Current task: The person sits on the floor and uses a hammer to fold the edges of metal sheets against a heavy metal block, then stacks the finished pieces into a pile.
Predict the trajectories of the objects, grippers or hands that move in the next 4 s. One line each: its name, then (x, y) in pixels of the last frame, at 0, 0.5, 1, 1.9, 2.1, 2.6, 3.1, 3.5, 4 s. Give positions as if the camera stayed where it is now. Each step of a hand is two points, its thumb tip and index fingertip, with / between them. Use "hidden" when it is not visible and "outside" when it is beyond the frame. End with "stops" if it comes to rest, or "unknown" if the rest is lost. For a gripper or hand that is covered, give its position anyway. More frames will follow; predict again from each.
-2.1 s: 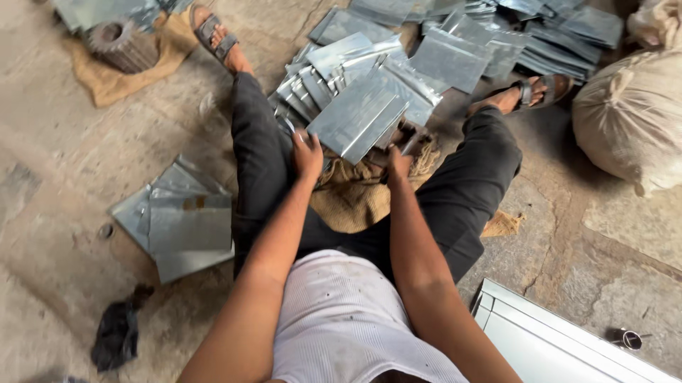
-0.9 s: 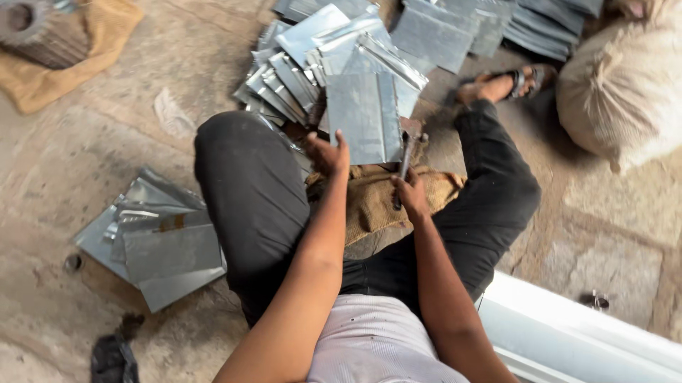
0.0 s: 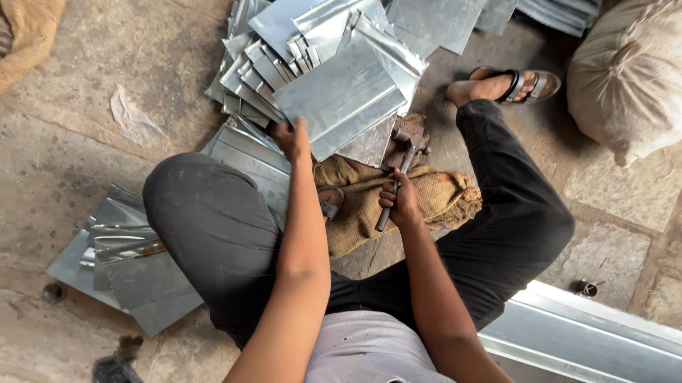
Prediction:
hammer: (404, 167) (404, 147) (402, 134) (528, 248) (347, 162) (399, 167) (491, 153) (393, 138) (378, 143)
ridged galvanized metal sheet: (340, 99) (349, 86) (353, 86) (346, 87) (347, 85) (346, 88) (344, 88) (342, 91) (348, 92)
left hand: (303, 114)/(296, 119) (311, 87)/(285, 95) (316, 85)/(296, 92) (313, 87)/(292, 93) (313, 87)/(292, 92) (308, 87)/(292, 94) stops
right hand: (397, 170)/(391, 177) (399, 172)/(394, 174) (395, 175)/(387, 183) (441, 218)/(418, 190) (366, 185)/(368, 198) (374, 191)/(371, 198) (421, 179)/(406, 177) (392, 180)/(385, 194) (384, 180)/(380, 195)

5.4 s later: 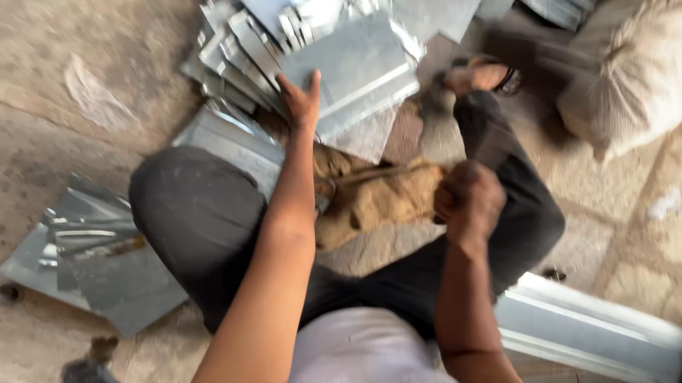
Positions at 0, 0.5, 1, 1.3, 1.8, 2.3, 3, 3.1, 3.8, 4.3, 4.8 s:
hammer: (509, 106) (413, 117) (397, 143) (571, 109) (411, 117) (395, 127) (400, 118) (401, 128) (413, 129) (601, 262) (547, 122)
ridged galvanized metal sheet: (348, 76) (342, 75) (343, 74) (339, 75) (332, 74) (329, 73) (323, 70) (325, 84) (323, 90) stops
left hand: (315, 70)/(279, 71) (313, 70)/(279, 70) (312, 74)/(277, 74) (310, 75)/(276, 73) (303, 75)/(266, 74) (300, 77)/(263, 74) (296, 79)/(259, 77) (295, 83)/(251, 78) (357, 96)/(357, 72) stops
right hand: (472, 176)/(454, 175) (416, 157)/(406, 169) (399, 167)/(391, 177) (504, 169)/(477, 166) (418, 158)/(408, 177) (410, 157)/(400, 174) (405, 162)/(397, 181) (406, 161)/(398, 180) (403, 159)/(397, 172) (504, 213)/(471, 194) (491, 183)/(462, 178)

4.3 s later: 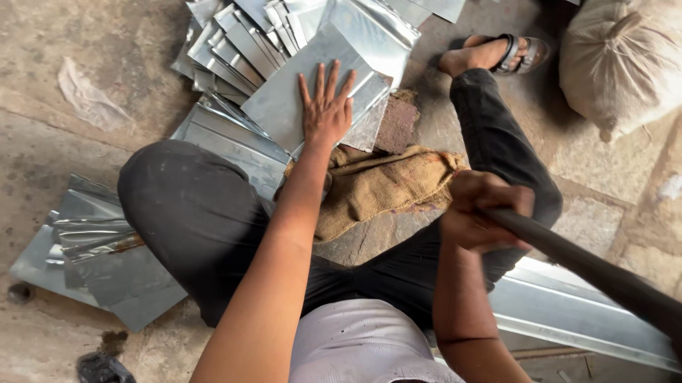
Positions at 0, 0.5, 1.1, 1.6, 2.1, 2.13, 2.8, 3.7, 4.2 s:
hammer: (597, 271) (544, 124) (504, 97) (436, 96) (398, 114) (404, 116) (440, 119) (376, 159) (394, 143)
ridged galvanized metal sheet: (317, 91) (317, 88) (317, 90) (308, 77) (309, 74) (311, 78) (322, 83) (323, 72) (319, 70)
left hand: (350, 99)/(351, 70) (351, 96)/(351, 67) (347, 93)/(348, 64) (342, 83)/(343, 59) (330, 87)/(338, 56) (331, 88)/(338, 58) (345, 86)/(340, 57) (323, 81)/(331, 67) (335, 108)/(333, 79)
right hand: (498, 218)/(466, 197) (485, 187)/(457, 180) (472, 154)/(446, 161) (433, 145)/(418, 162) (401, 158)/(392, 173) (403, 161)/(393, 177) (429, 168)/(416, 181) (387, 191)/(385, 202) (376, 170)/(381, 177)

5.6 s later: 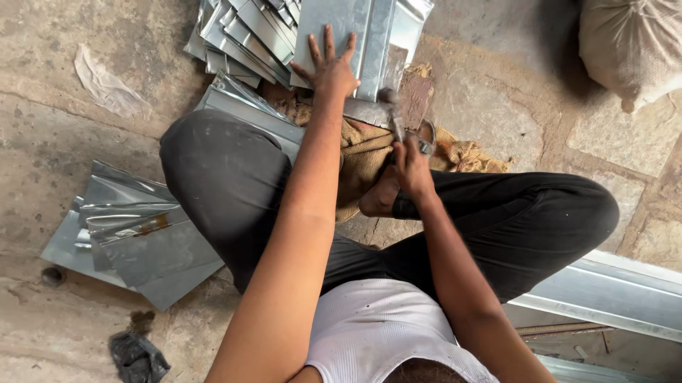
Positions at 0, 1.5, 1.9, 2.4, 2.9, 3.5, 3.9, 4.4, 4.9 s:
hammer: (395, 120) (397, 140) (403, 134) (410, 126) (414, 107) (397, 75) (396, 86) (398, 81) (413, 76)
ridged galvanized metal sheet: (343, 40) (340, 66) (330, 99) (331, 104) (336, 98) (332, 94) (331, 90) (331, 85) (330, 78)
left hand: (356, 88)/(350, 35) (326, 70)/(335, 78) (308, 39)/(325, 21) (335, 72)/(339, 48) (339, 85)/(342, 55) (344, 76)/(341, 44) (342, 69)/(332, 36) (343, 63)/(331, 31) (342, 58)/(329, 26)
right hand: (405, 140)/(404, 137) (412, 132)/(388, 140) (413, 133)/(389, 140) (406, 132)/(392, 140) (406, 123)/(399, 127) (404, 99)/(403, 96) (402, 105)/(400, 102) (403, 108)/(401, 109) (411, 113)/(404, 117)

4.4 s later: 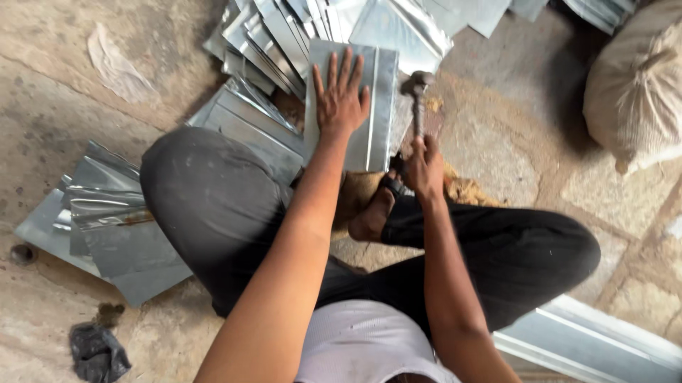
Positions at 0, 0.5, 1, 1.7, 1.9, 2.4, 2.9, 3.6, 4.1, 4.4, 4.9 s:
hammer: (418, 112) (436, 110) (439, 138) (408, 141) (430, 150) (408, 162) (430, 140) (428, 122) (615, 166) (454, 97) (414, 118)
ridged galvanized metal sheet: (351, 105) (350, 99) (352, 106) (350, 89) (350, 86) (355, 96) (364, 136) (369, 133) (369, 131) (373, 136) (364, 130)
left hand: (366, 86)/(359, 53) (366, 81)/(357, 48) (366, 84)/(357, 52) (365, 70)/(355, 38) (366, 67)/(354, 36) (363, 74)/(357, 45) (374, 116)/(377, 89) (373, 109)/(377, 81) stops
right hand: (419, 139)/(416, 138) (429, 146)/(421, 148) (428, 168)/(419, 169) (409, 171)/(407, 173) (418, 182)/(412, 187) (405, 186)/(396, 191) (418, 166)/(409, 175) (443, 139)/(451, 128) (514, 167)/(502, 143) (449, 127)/(436, 135) (429, 142)/(419, 153)

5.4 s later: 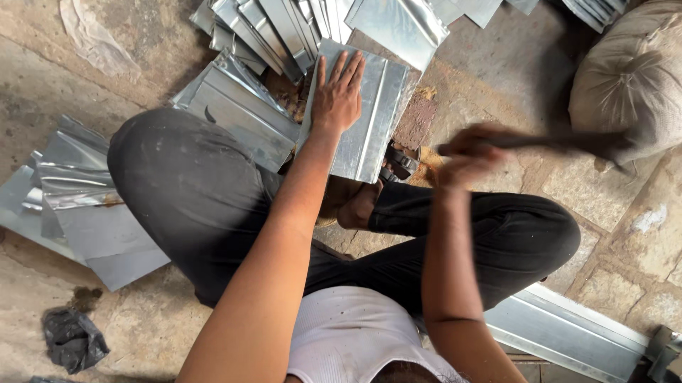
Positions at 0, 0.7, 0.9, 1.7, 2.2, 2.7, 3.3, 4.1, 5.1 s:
hammer: (559, 144) (461, 99) (426, 90) (554, 86) (450, 85) (403, 97) (415, 93) (416, 89) (430, 75)
right hand: (496, 149)/(480, 130) (441, 132)/(428, 136) (424, 124)/(411, 136) (501, 143)/(474, 143) (440, 128)/(426, 137) (412, 127)/(405, 135) (419, 119)/(408, 131) (407, 119)/(397, 121) (421, 112)/(408, 118)

